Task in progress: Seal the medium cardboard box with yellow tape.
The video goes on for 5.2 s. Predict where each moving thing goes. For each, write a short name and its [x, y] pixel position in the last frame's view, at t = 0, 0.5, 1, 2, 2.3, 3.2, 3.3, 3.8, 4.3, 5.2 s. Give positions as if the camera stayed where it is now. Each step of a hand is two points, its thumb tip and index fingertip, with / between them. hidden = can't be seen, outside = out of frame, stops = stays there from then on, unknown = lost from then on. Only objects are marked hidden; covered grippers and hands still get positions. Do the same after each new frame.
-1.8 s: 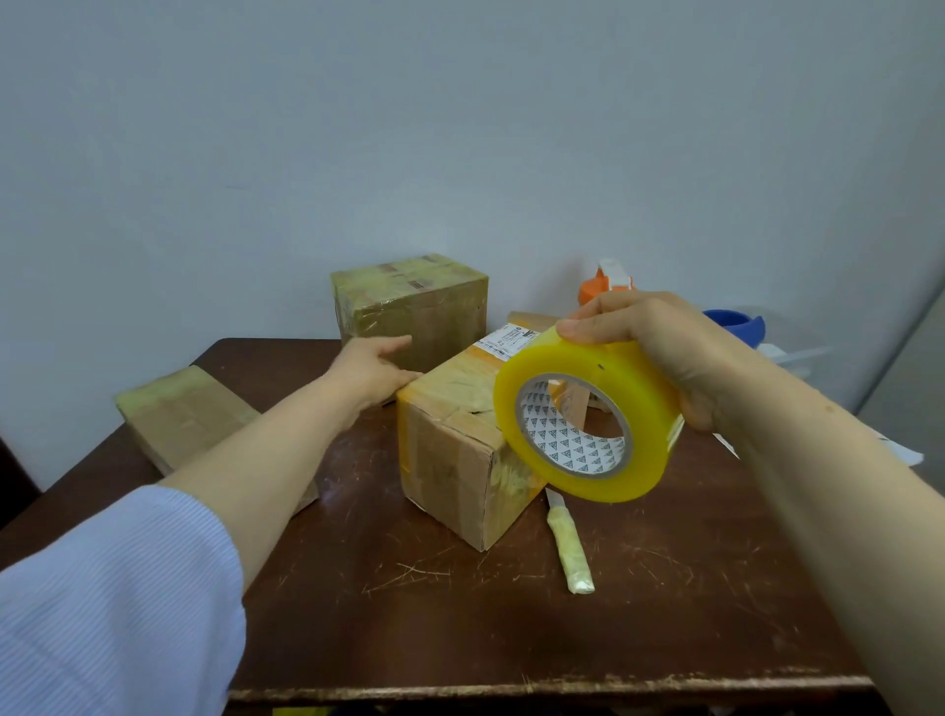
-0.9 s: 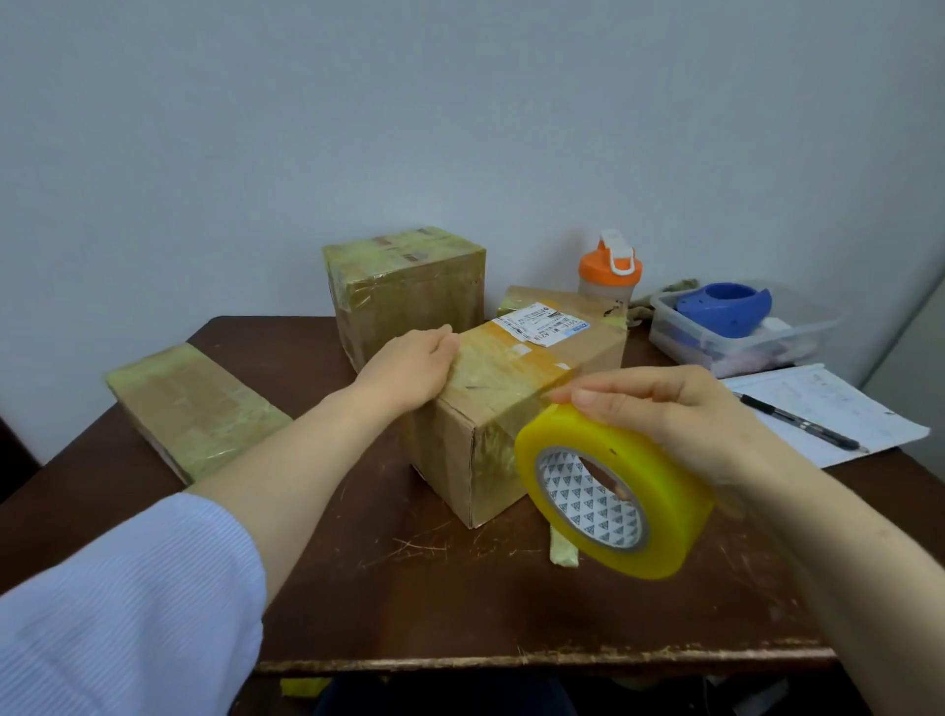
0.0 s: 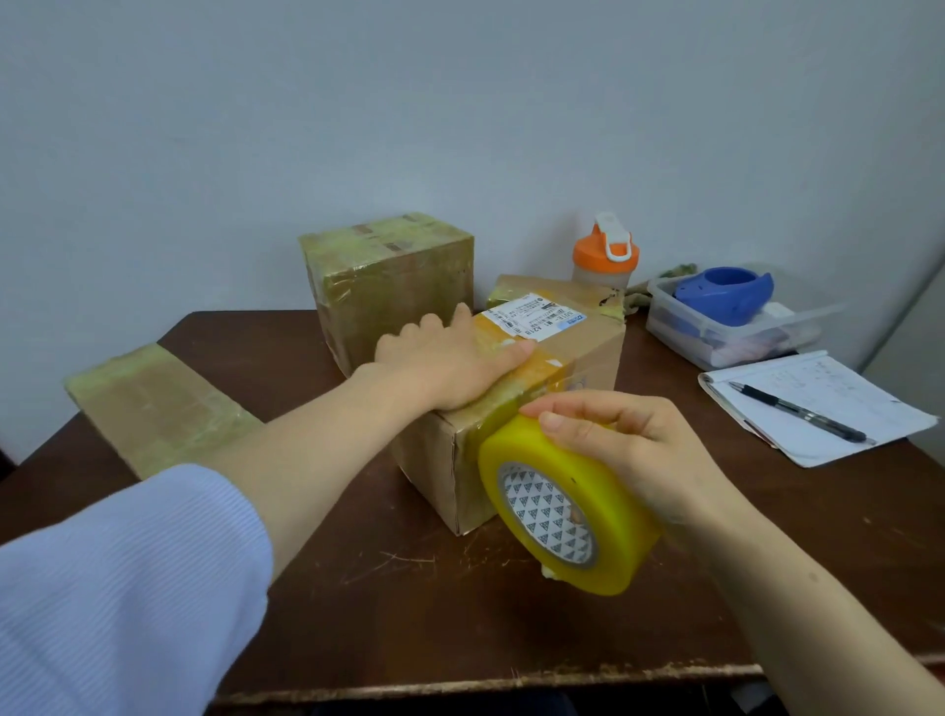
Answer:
roll of yellow packing tape: [565, 505] [572, 508] [558, 481] [468, 386] [545, 545] [564, 577] [563, 570] [518, 500] [556, 507] [546, 401]
medium cardboard box with blue print and white label: [502, 403] [508, 402] [484, 402] [455, 444] [487, 415] [562, 395] [560, 395] [529, 366] [540, 387] [463, 409]
left hand: [529, 344]/[456, 310] [533, 343]/[454, 299] [448, 334]/[424, 332] [359, 356]/[386, 356] [373, 352]/[398, 352] [486, 315]/[480, 259] [521, 332]/[500, 283] [476, 319]/[440, 286] [549, 347]/[481, 306] [412, 360]/[419, 374]
right hand: [547, 426]/[521, 409] [546, 426]/[526, 411] [539, 390]/[513, 366] [407, 288]/[392, 282] [463, 436]/[461, 441] [489, 479]/[480, 470] [493, 465]/[482, 458] [476, 429]/[457, 402] [512, 438]/[498, 405] [520, 340]/[503, 272]

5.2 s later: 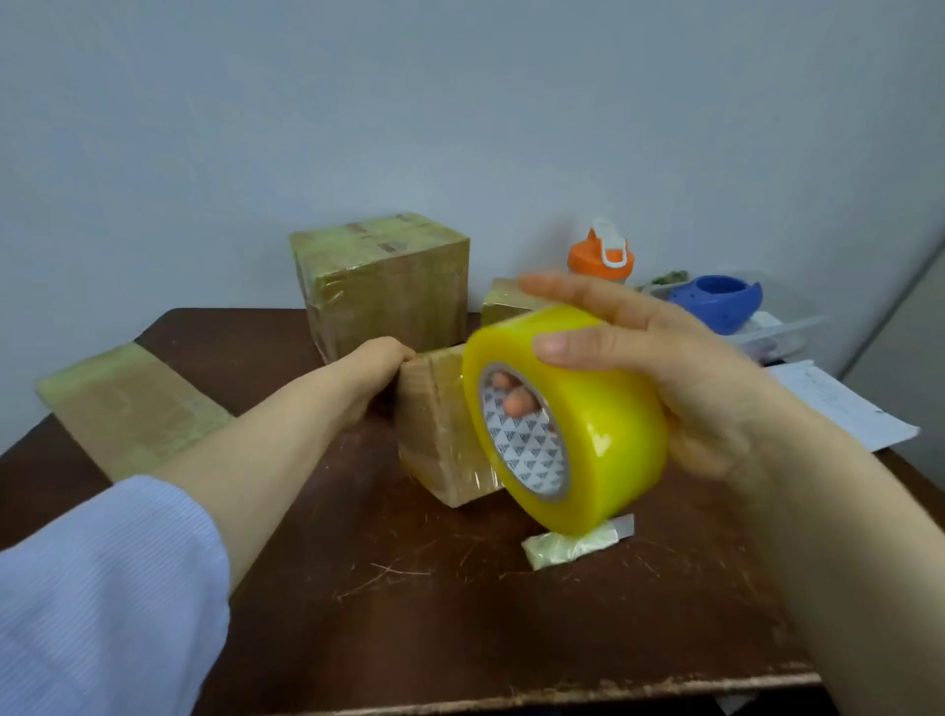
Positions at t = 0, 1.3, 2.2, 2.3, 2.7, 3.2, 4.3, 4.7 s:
roll of yellow packing tape: [563, 421] [536, 526] [544, 488] [555, 423] [472, 328] [531, 349] [566, 538] [564, 537]
medium cardboard box with blue print and white label: [465, 421] [490, 392] [492, 403] [468, 413] [488, 416] [489, 423] [504, 412] [508, 410]
left hand: [410, 367]/[417, 381] [377, 324]/[407, 326] [439, 400]/[442, 322] [431, 370]/[443, 339] [422, 360]/[352, 331] [421, 369]/[365, 325] [519, 364]/[463, 321] [520, 393]/[511, 358]
right hand: [541, 359]/[516, 284] [483, 445]/[477, 445] [502, 391]/[476, 382] [529, 315]/[489, 286] [441, 239]/[442, 235] [448, 246]/[453, 259] [497, 440]/[493, 442] [495, 445]/[494, 455]

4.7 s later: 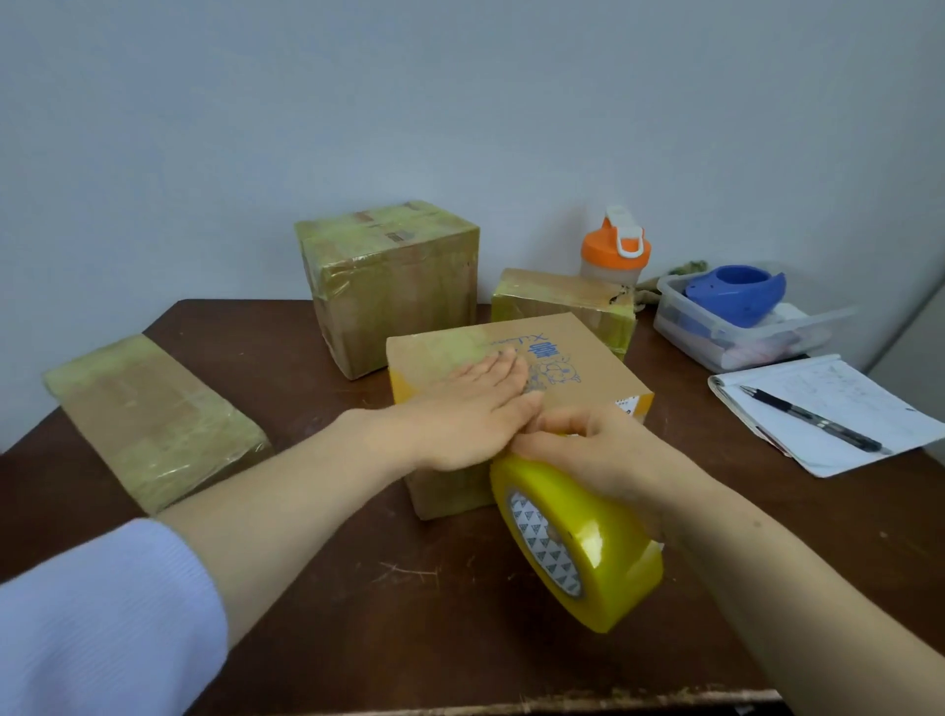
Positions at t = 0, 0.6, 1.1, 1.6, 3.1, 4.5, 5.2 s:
roll of yellow packing tape: [574, 540] [571, 537] [576, 527] [463, 309] [545, 617] [421, 342] [535, 622]
medium cardboard box with blue print and white label: [517, 406] [513, 404] [507, 399] [483, 446] [499, 439] [452, 442] [463, 423]
left hand: [530, 388]/[520, 352] [484, 461]/[523, 376] [486, 425]/[504, 366] [412, 338]/[426, 346] [531, 368]/[470, 304] [392, 339]/[389, 336] [425, 320]/[401, 338]
right hand: [502, 443]/[502, 454] [498, 434]/[498, 444] [505, 421]/[496, 423] [422, 209]/[429, 189] [477, 497]/[466, 498] [399, 286]/[395, 234] [470, 502]/[460, 493]

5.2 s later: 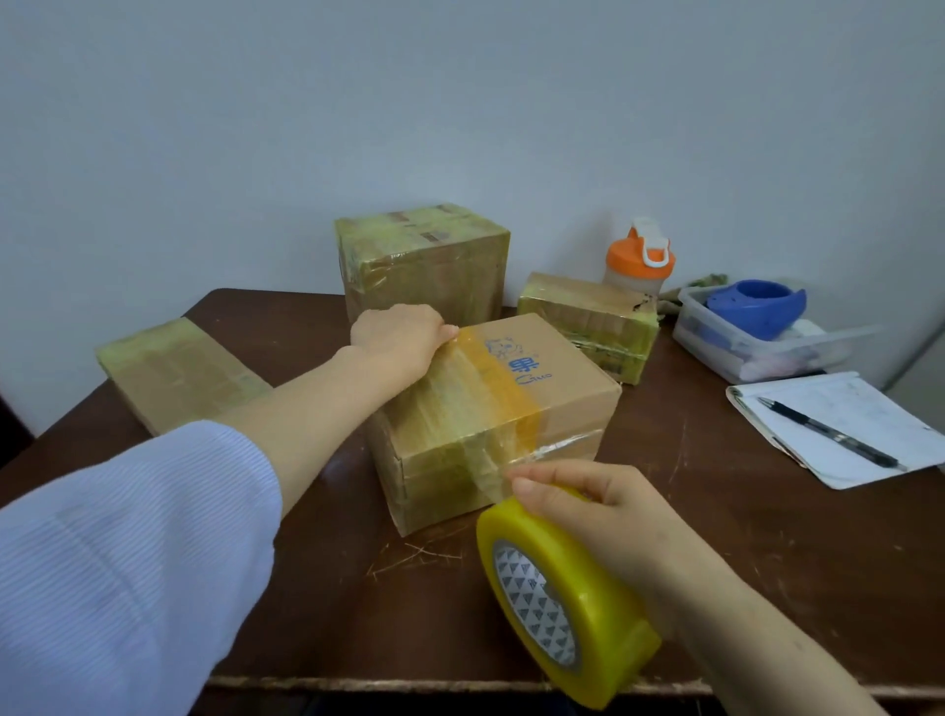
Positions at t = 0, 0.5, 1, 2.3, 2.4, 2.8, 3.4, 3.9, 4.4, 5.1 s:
roll of yellow packing tape: [565, 598] [565, 590] [565, 593] [436, 277] [452, 305] [506, 557] [500, 549] [498, 541] [565, 452] [538, 490]
medium cardboard box with blue print and white label: [487, 418] [485, 417] [488, 418] [464, 406] [464, 408] [486, 393] [489, 398] [491, 398] [470, 439] [468, 440]
left hand: [457, 317]/[432, 333] [565, 410]/[514, 348] [433, 340]/[425, 352] [395, 309]/[418, 318] [388, 308]/[400, 317] [410, 309]/[430, 305] [494, 317]/[445, 307] [494, 403]/[469, 314] [501, 343]/[490, 368] [442, 345]/[425, 380]
right hand: [506, 485]/[496, 477] [502, 486]/[500, 502] [504, 493]/[491, 464] [411, 194]/[438, 153] [412, 192]/[414, 168] [461, 433]/[451, 442] [448, 439]/[442, 434] [446, 436]/[440, 434] [528, 383]/[492, 289] [475, 367]/[462, 375]

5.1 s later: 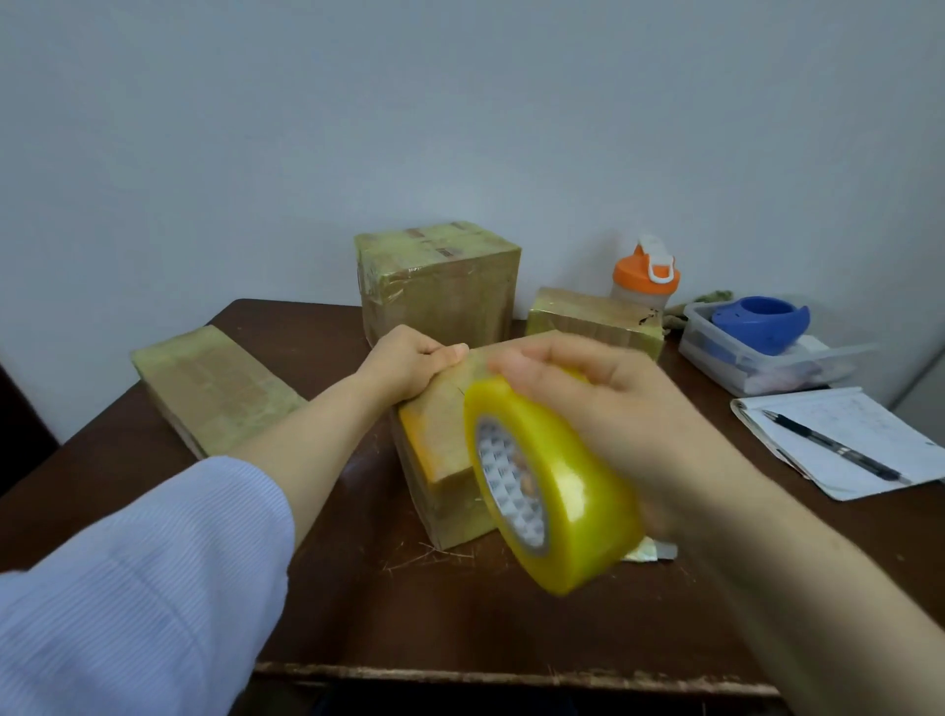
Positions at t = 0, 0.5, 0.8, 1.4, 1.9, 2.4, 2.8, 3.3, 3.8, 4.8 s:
roll of yellow packing tape: [551, 481] [590, 616] [584, 599] [574, 586] [572, 584] [619, 457] [495, 336] [550, 455] [544, 627] [544, 591]
medium cardboard box with blue print and white label: [480, 443] [523, 434] [514, 438] [514, 435] [512, 431] [491, 455] [516, 458] [480, 458] [535, 440] [537, 440]
left hand: [457, 352]/[440, 385] [478, 347]/[468, 378] [561, 402]/[486, 345] [504, 387]/[475, 337] [490, 512]/[516, 391] [498, 400]/[533, 373] [430, 359]/[463, 358] [444, 355]/[451, 359] [455, 338]/[458, 355] [483, 472]/[521, 377]
right hand: [494, 368]/[482, 375] [513, 504]/[502, 503] [505, 493]/[498, 492] [498, 479]/[495, 484] [496, 473]/[495, 480] [623, 360]/[563, 300] [491, 209]/[457, 226] [494, 332]/[480, 321] [500, 536]/[499, 531] [497, 505]/[490, 476]

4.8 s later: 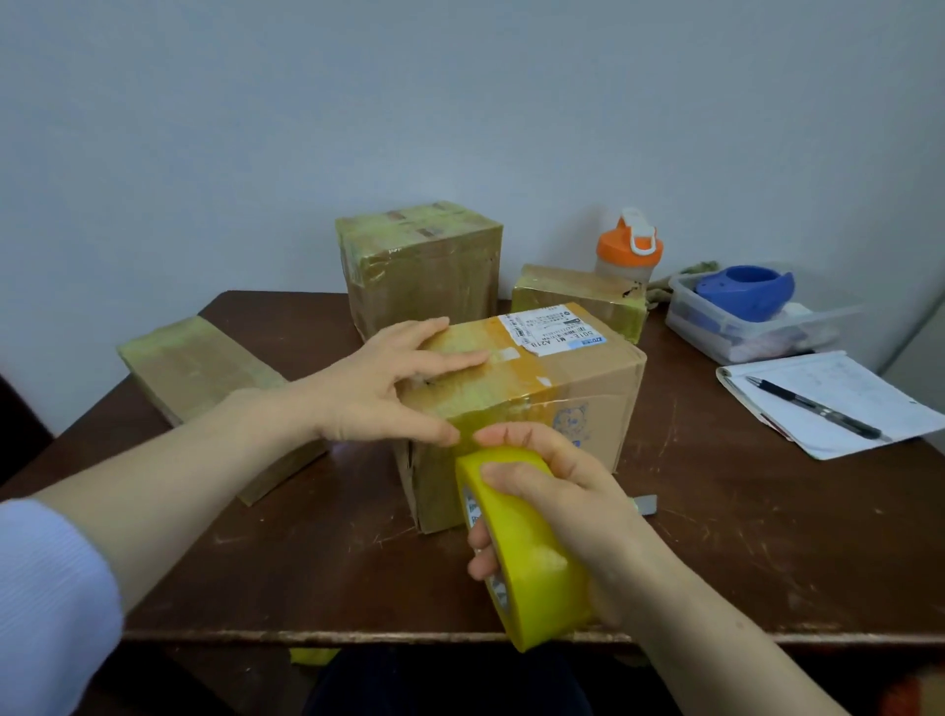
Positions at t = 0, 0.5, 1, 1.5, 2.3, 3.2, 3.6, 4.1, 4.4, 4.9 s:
roll of yellow packing tape: [521, 548] [482, 337] [481, 390] [508, 602] [511, 568] [468, 303] [445, 275] [517, 494] [510, 487] [514, 481]
medium cardboard box with blue print and white label: [515, 409] [482, 423] [445, 434] [524, 414] [515, 411] [491, 400] [489, 392] [507, 373] [511, 374] [491, 367]
left hand: [465, 442]/[498, 348] [423, 322]/[430, 351] [417, 338]/[424, 348] [443, 330]/[449, 346] [466, 352]/[464, 313] [402, 301]/[437, 320] [411, 318]/[428, 334] [405, 311]/[432, 309] [417, 279]/[427, 278] [486, 373]/[495, 318]
right hand: [474, 469]/[467, 443] [456, 269]/[461, 229] [446, 278]/[428, 276] [468, 480]/[451, 493] [457, 455]/[453, 468] [430, 184]/[406, 248] [418, 224]/[466, 180] [470, 422]/[467, 417] [460, 420]/[458, 411] [465, 414]/[467, 407]

